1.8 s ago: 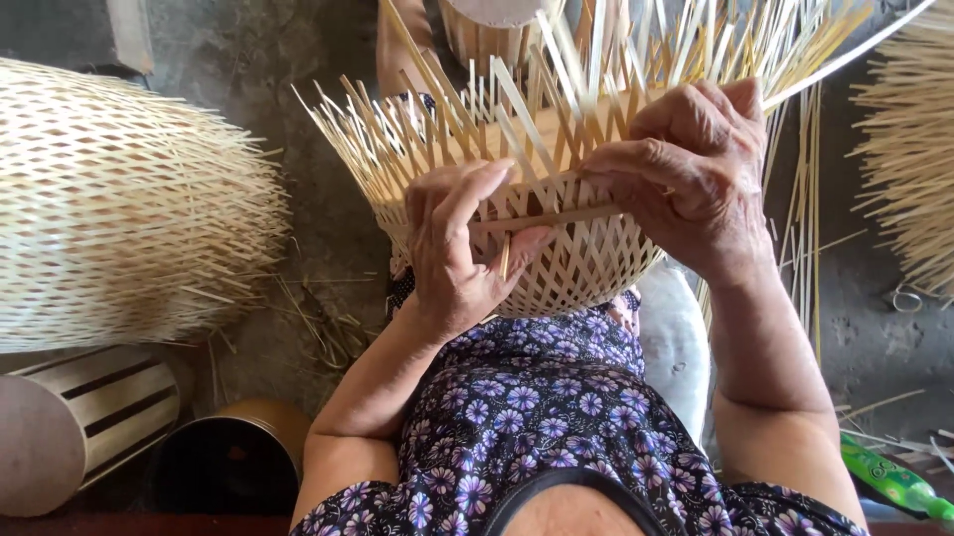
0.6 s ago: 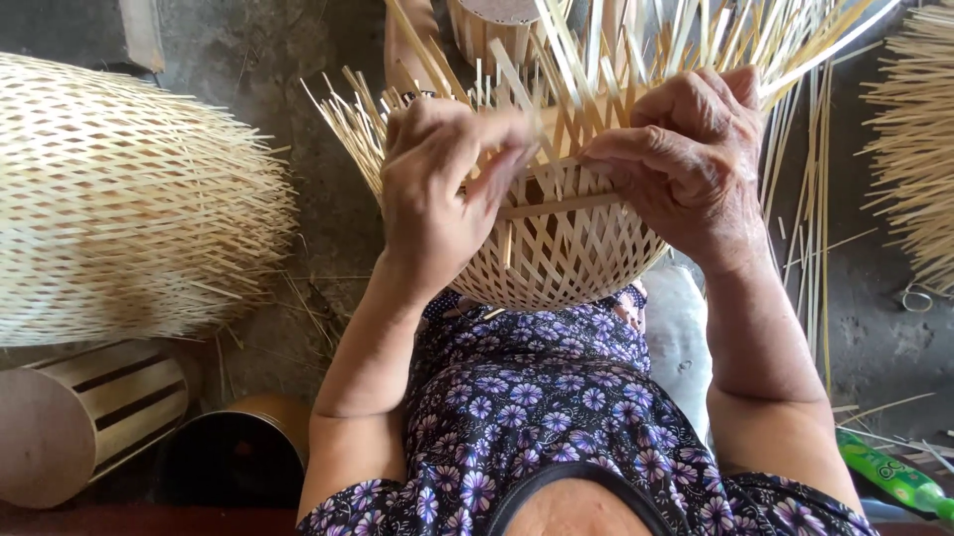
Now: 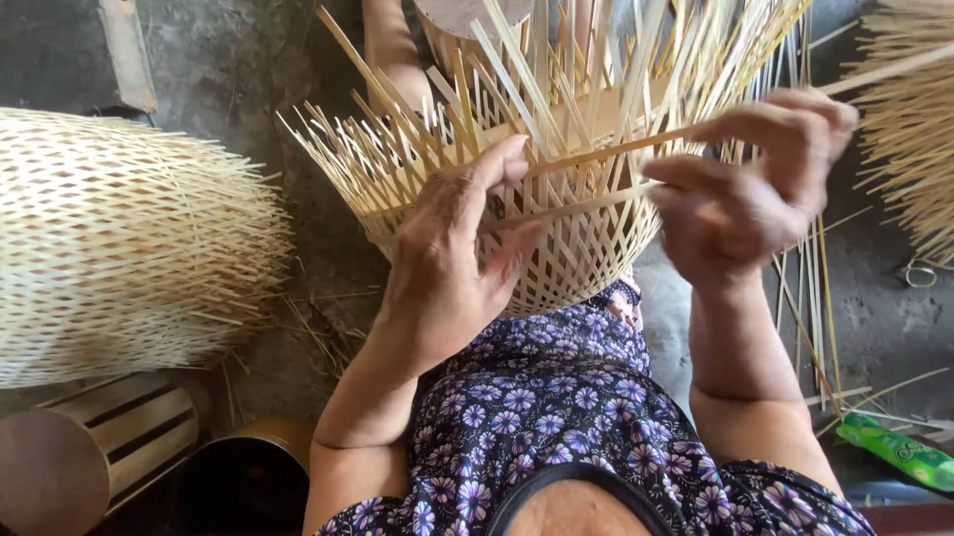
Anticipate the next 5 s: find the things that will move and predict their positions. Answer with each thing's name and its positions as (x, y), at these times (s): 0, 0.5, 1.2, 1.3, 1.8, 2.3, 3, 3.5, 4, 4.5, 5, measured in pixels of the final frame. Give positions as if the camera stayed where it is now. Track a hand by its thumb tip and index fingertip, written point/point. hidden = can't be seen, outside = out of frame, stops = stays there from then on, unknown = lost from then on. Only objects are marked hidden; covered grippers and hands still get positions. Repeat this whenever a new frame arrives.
unfinished open-weave bamboo basket: (537, 197) (554, 204) (560, 209) (553, 211) (540, 213) (544, 205) (537, 202) stops
left hand: (538, 218)/(513, 145) (534, 196)/(532, 170) (543, 194)/(529, 184) (540, 192)/(524, 186) (532, 187)/(527, 170) (524, 176)/(512, 163) (515, 147)/(497, 162) (516, 139)/(490, 134) (473, 150)/(445, 90) (484, 152)/(472, 156) (517, 128)/(498, 108)
right hand: (629, 171)/(638, 161) (617, 142)/(641, 126) (534, 160)/(546, 133) (534, 161)/(556, 153) (542, 197)/(543, 175) (609, 158)/(634, 133) (571, 150)/(603, 147) (566, 157)/(600, 150) (566, 149)/(600, 151) stops

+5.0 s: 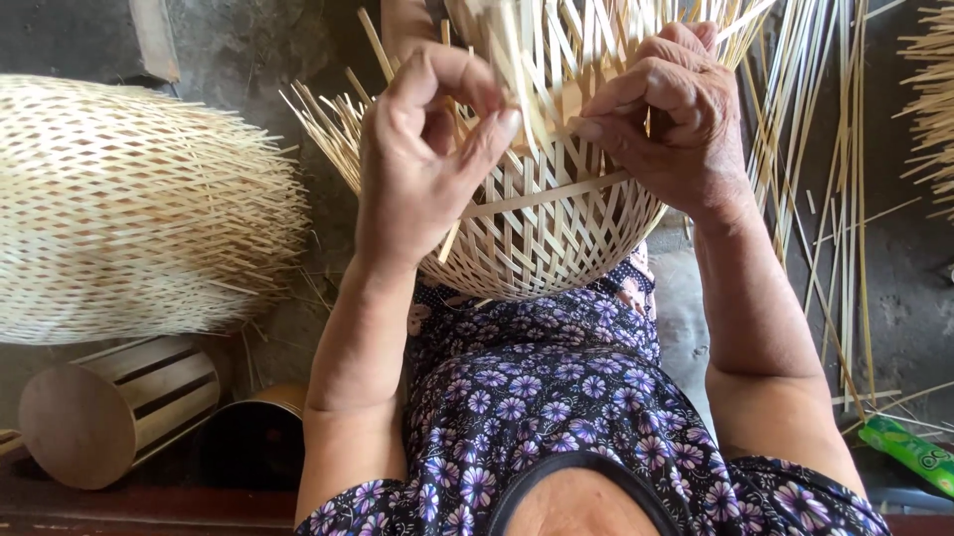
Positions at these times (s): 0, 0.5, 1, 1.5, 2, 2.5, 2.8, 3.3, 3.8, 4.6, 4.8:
unfinished open-weave bamboo basket: (534, 179) (537, 175) (543, 178) (545, 176) (547, 179) (547, 180) (547, 172) (553, 168) (549, 164) (509, 194) (517, 163)
left hand: (515, 101)/(494, 81) (523, 111)/(499, 74) (534, 112)/(508, 101) (549, 114)/(508, 68) (544, 109)/(520, 54) (540, 90)/(491, 3) (561, 224)/(542, 131) (529, 196)/(522, 112) (518, 206)/(499, 131) (432, 157)/(416, 132) (429, 150)/(416, 129)
right hand: (572, 124)/(603, 121) (564, 128)/(606, 124) (560, 134)/(605, 122) (562, 130)/(607, 123) (564, 140)/(605, 124) (563, 133)/(606, 129) (572, 123)/(611, 121) (723, 162)/(769, 84) (704, 113)/(684, 7) (672, 174)/(692, 53) (684, 135)/(700, 20)

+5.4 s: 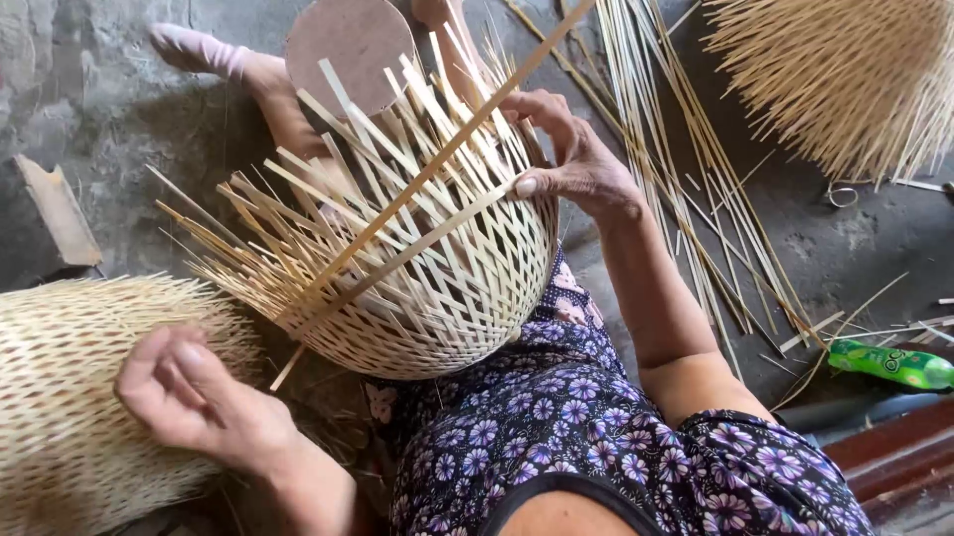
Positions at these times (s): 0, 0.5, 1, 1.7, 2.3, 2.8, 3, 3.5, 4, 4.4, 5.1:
unfinished open-weave bamboo basket: (414, 250) (414, 236) (414, 237) (389, 247) (388, 239) (375, 199) (388, 213) (378, 206) stops
left hand: (213, 333)/(199, 322) (384, 268)/(323, 239) (355, 281)/(323, 252) (283, 284)/(255, 263) (278, 274)/(254, 246) (279, 255)/(253, 228) (295, 256)/(271, 226) (299, 243)/(281, 206) (280, 250)/(254, 221) stops
right hand: (524, 196)/(503, 103) (547, 179)/(535, 77) (529, 179)/(530, 78) (500, 196)/(469, 89) (557, 180)/(538, 67) (529, 199)/(526, 175) (524, 214)/(527, 187) (515, 212)/(523, 194) (533, 238)/(531, 202) (536, 245)/(531, 202) (529, 243)/(534, 217)

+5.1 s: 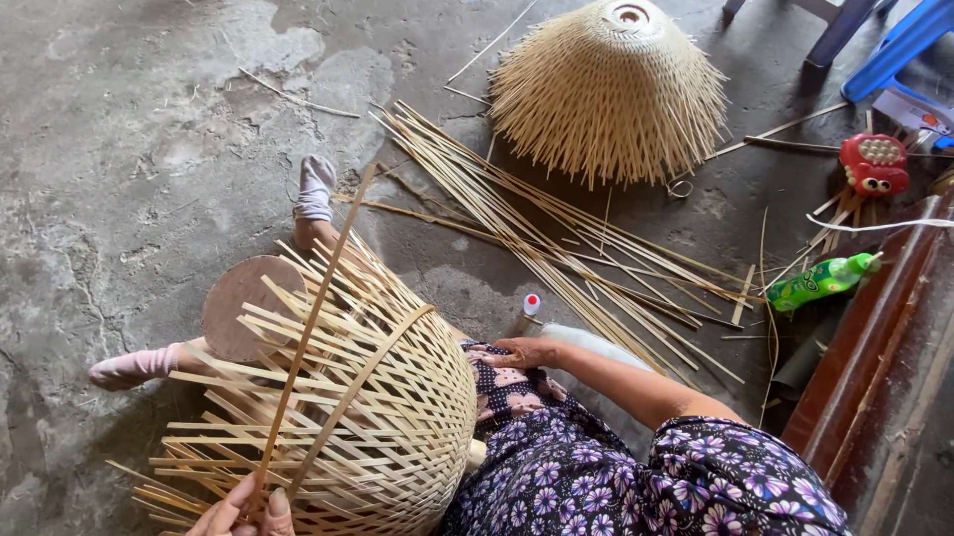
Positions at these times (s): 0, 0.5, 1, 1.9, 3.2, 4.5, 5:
unfinished open-weave bamboo basket: (346, 402) (345, 401) (346, 402) (344, 413) (346, 423) (347, 433) (351, 437)

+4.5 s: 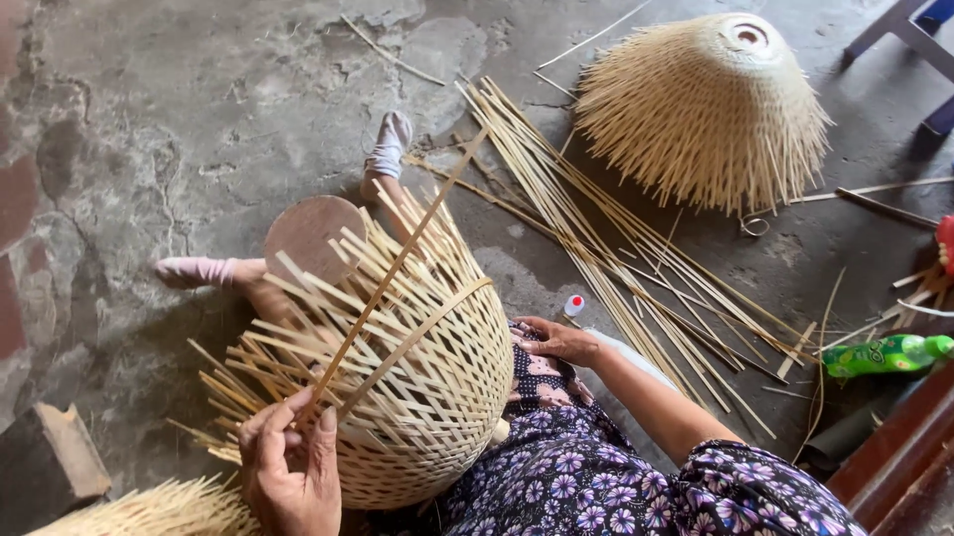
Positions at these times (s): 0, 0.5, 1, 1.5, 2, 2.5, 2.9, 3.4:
unfinished open-weave bamboo basket: (395, 372) (398, 376) (400, 374) (394, 374) (393, 376) (394, 374) (396, 378) (379, 384)
right hand: (523, 349)/(514, 322) (527, 349)/(521, 327) (526, 347)/(520, 326) (526, 346)/(518, 331) (527, 348)/(520, 330) (527, 342)/(518, 334) (526, 343)/(519, 333) (533, 309)/(530, 295)

